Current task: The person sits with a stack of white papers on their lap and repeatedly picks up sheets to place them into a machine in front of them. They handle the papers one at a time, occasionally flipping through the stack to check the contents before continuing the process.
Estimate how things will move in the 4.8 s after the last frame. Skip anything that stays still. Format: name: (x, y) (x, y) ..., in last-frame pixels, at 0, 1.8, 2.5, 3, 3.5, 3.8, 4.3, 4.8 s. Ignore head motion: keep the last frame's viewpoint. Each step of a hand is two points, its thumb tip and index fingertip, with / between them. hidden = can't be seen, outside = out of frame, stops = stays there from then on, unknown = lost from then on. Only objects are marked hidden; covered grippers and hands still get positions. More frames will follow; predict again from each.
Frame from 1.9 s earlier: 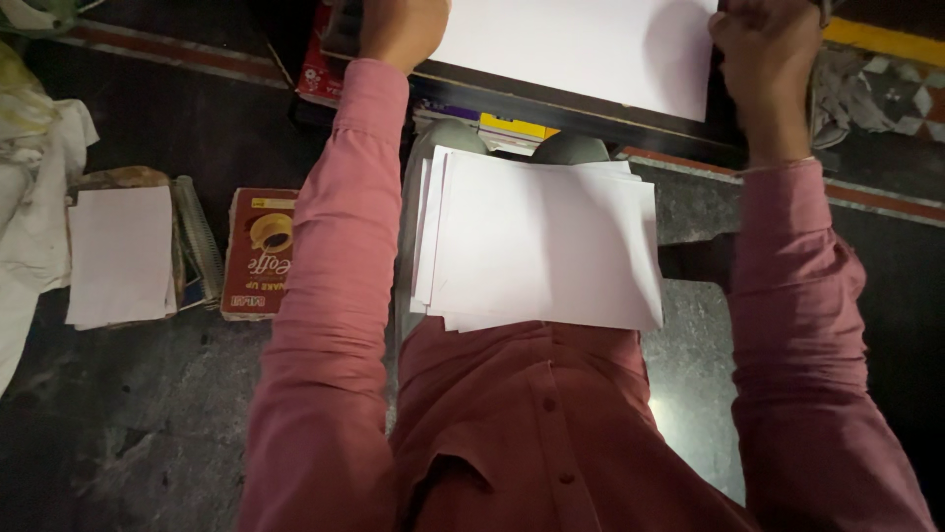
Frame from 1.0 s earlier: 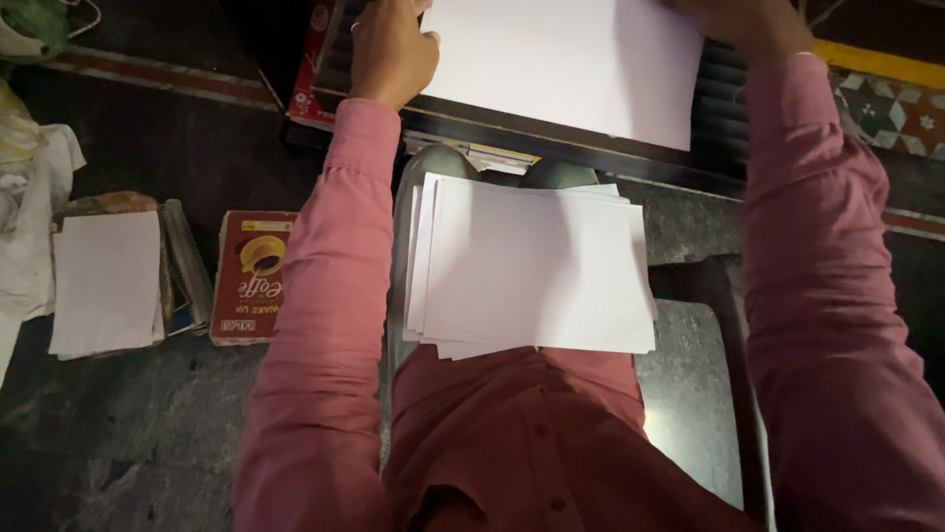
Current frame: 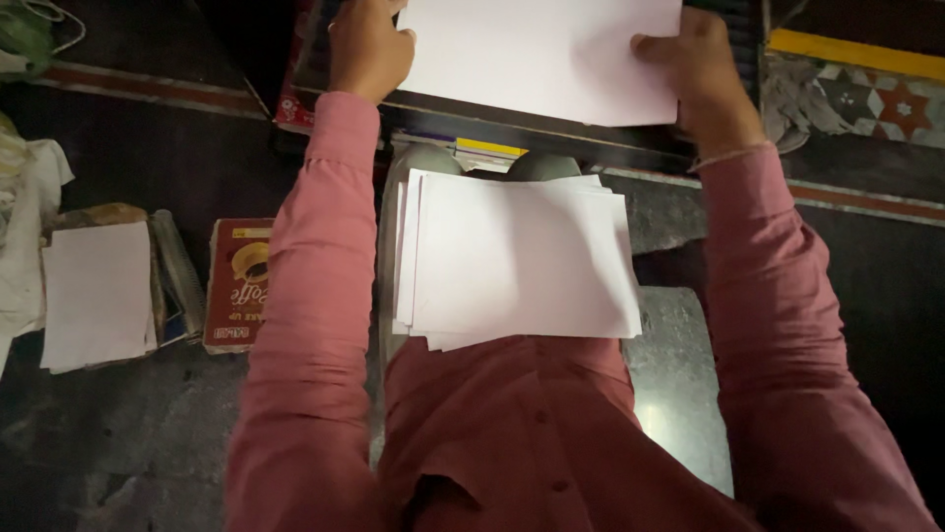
thin bunch of white sheets: (539, 37) (598, 241) (609, 231) (599, 220) (590, 216) (614, 184) (625, 128) (627, 69)
left hand: (407, 29)/outside (527, 35)/(527, 39) (508, 158)/(463, 108) (492, 179)/(498, 170) (482, 165)/(487, 159) (453, 147)/(464, 145) (514, 228)/(510, 194) (504, 237)/(503, 193)
right hand: (636, 37)/(643, 2) (701, 253)/(698, 244) (701, 259)/(696, 246) (713, 246)/(696, 234) (693, 253)/(677, 249) (708, 245)/(692, 240) (666, 202)/(663, 196) (590, 124)/(605, 123)

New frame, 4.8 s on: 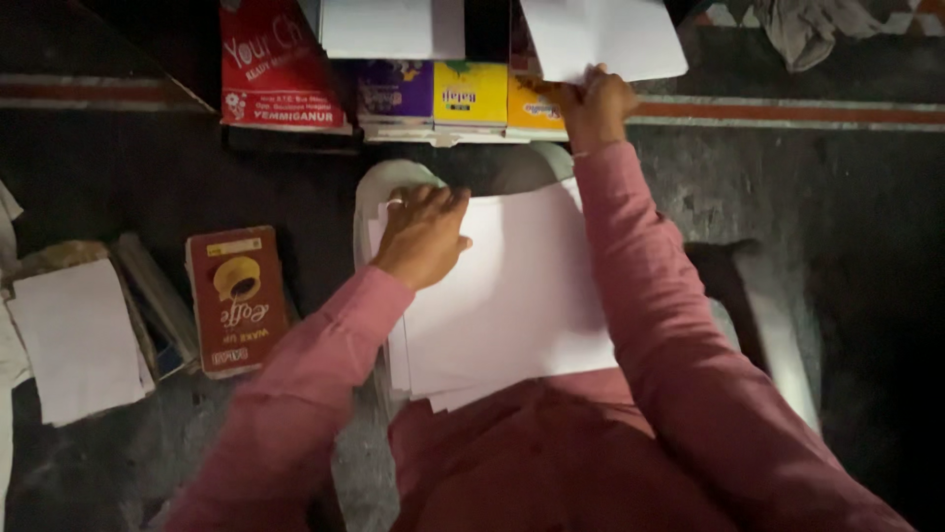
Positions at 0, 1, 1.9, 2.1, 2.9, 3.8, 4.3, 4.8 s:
thin bunch of white sheets: (601, 27) (566, 38) (607, 42) (607, 42) hidden hidden hidden hidden
white paper sheet: (499, 291) (499, 291) (499, 291) (499, 291) (499, 291) (518, 264) (521, 258) (525, 256)
black sliding desk tray: hidden outside outside outside (506, 16) hidden hidden hidden
left hand: (467, 244)/(462, 194) (457, 247)/(455, 197) (460, 248)/(456, 199) (461, 245)/(456, 195) (462, 240)/(456, 197) (451, 205)/(452, 180) (454, 198)/(453, 179) (449, 190)/(447, 180)
right hand: (563, 93)/(580, 91) (584, 56)/(569, 56) outside outside (572, 91)/(559, 92) (622, 249)/(645, 216) (618, 243)/(626, 219) (649, 225)/(645, 227)

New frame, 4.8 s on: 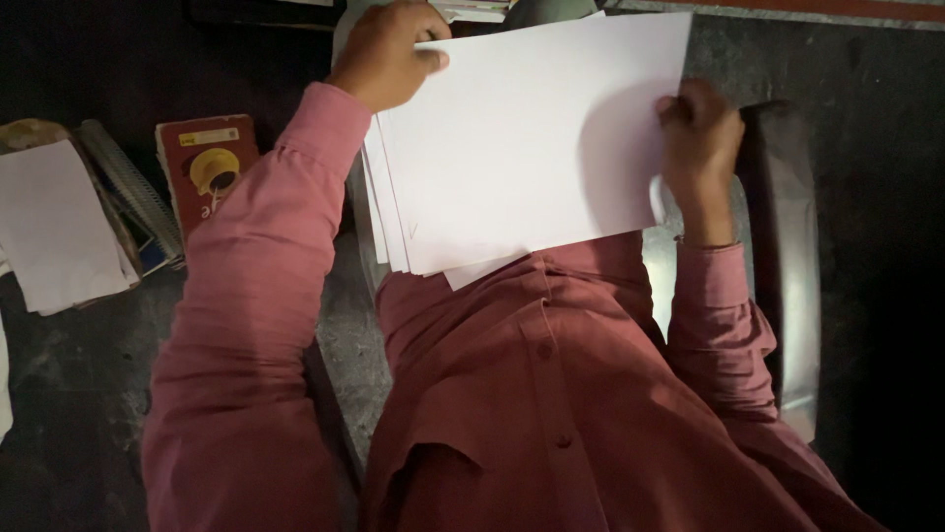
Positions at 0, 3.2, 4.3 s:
white paper sheet: (529, 139) (677, 38) outside
left hand: (444, 53)/(442, 40) outside outside
right hand: (671, 102)/(666, 105) (847, 47)/(837, 31) outside

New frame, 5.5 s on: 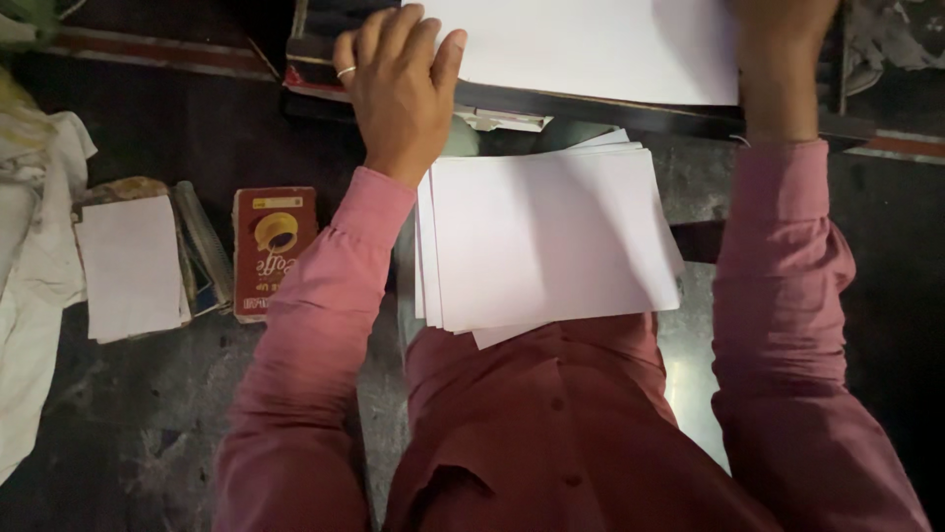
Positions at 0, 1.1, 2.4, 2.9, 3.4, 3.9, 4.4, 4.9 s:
white paper sheet: (583, 30) (576, 35) (601, 54) stops
white paper sheet: (549, 239) (549, 239) (549, 239) (549, 239) (549, 239) (552, 235) (551, 227) (549, 217)
black sliding desk tray: (569, 44) (569, 44) outside (556, 14) (564, 62) stops
left hand: (458, 37)/(431, 20) (474, 55)/(453, 8) (495, 72)/(474, 59) (494, 76)/(479, 54) (525, 178)/(521, 138) (497, 172)/(504, 134) (498, 154)/(496, 140) (493, 140)/(490, 141)
right hand: outside/(739, 9) (715, 9)/(719, 39) (662, 57)/(674, 71) (697, 80)/(700, 87) (592, 234)/(596, 219) (514, 311)/(514, 285) (535, 278)/(538, 256) (568, 247)/(571, 227)

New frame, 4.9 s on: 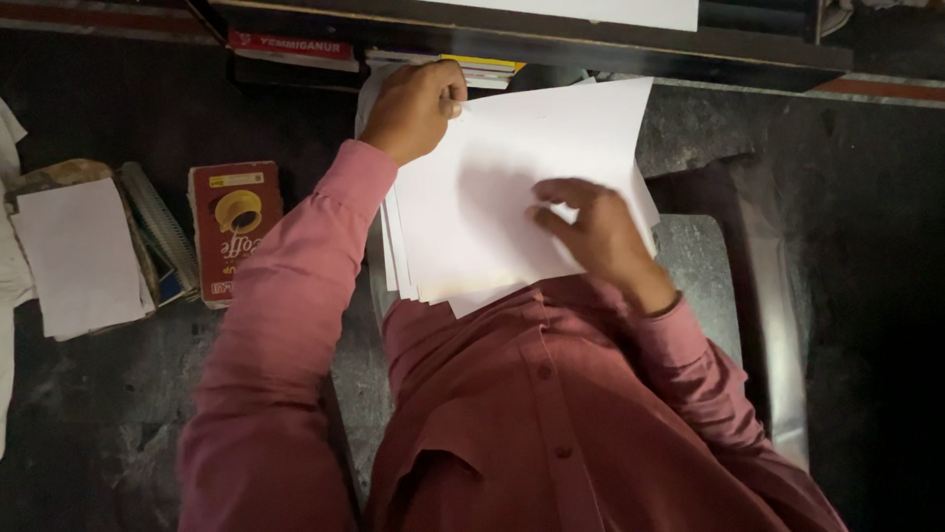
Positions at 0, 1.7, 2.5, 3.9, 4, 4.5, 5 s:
white paper sheet: (517, 180) outside outside outside stops
left hand: (457, 103)/(454, 103) outside outside outside outside outside outside
right hand: (537, 211)/(540, 191) outside outside outside outside outside outside

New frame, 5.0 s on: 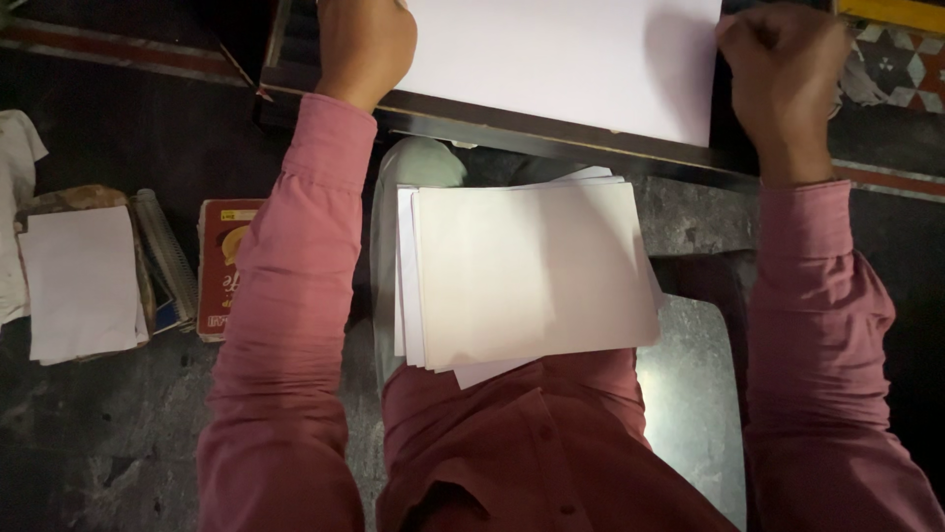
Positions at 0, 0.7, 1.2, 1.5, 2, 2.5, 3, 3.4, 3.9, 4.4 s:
cream paper sheet: (533, 273) (533, 273) (533, 273) (533, 273) (533, 273) (533, 273) (533, 273) (552, 276) (553, 264) (561, 265)
left hand: outside/(393, 9) (389, 18)/outside (391, 11)/outside outside (509, 194)/(522, 184) (512, 224)/(520, 198) (609, 361)/(629, 305) (599, 363)/(624, 307) (609, 341)/(603, 335) (622, 321)/(609, 319)

